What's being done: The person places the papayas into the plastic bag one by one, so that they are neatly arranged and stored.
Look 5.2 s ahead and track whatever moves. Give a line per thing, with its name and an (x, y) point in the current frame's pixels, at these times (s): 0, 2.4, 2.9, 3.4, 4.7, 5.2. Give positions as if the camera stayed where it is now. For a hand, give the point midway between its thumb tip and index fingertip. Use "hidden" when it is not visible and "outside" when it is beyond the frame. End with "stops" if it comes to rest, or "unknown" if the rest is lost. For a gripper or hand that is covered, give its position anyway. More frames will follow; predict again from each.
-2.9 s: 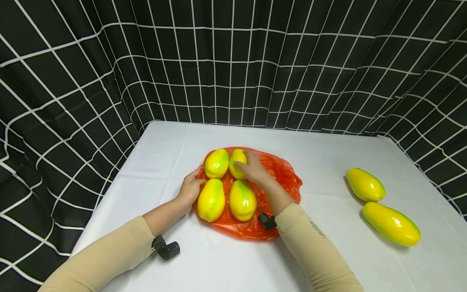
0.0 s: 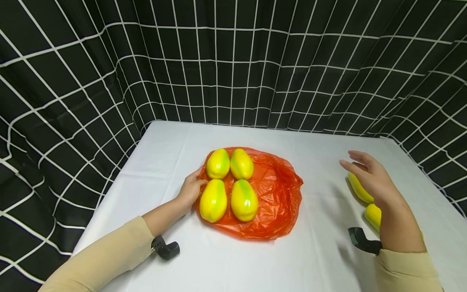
yellow-green papaya: (375, 216) (394, 229) (378, 207) (359, 182) (275, 187) (270, 192)
right hand: (350, 155) (413, 224) unknown

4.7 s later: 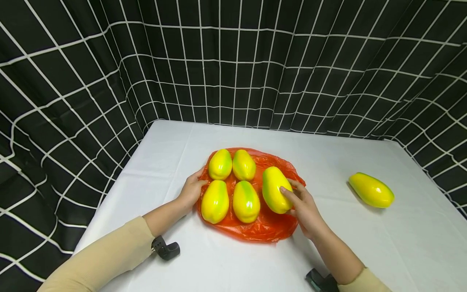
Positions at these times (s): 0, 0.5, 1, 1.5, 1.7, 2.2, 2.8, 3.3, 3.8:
yellow-green papaya: (277, 190) (273, 195) (272, 198) (269, 201) stops
right hand: (288, 183) (282, 188) (280, 191) (278, 194) (278, 194) (278, 195) (282, 190) (311, 171) (341, 168)

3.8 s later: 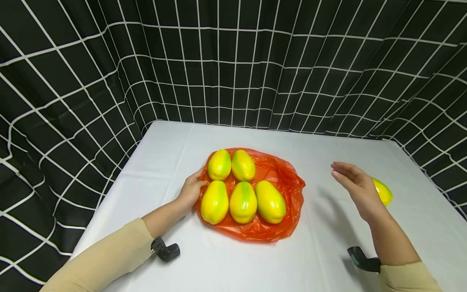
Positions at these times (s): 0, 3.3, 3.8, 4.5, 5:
yellow-green papaya: (382, 192) hidden hidden (351, 174) (333, 168)

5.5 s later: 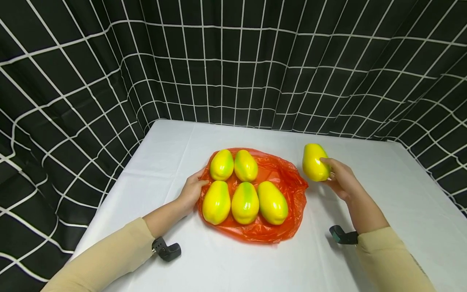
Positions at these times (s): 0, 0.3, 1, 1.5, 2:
yellow-green papaya: (316, 162) (299, 157) (271, 160) (268, 164) (266, 166)
right hand: (324, 157) (311, 150) (282, 154) (279, 158) (276, 160)

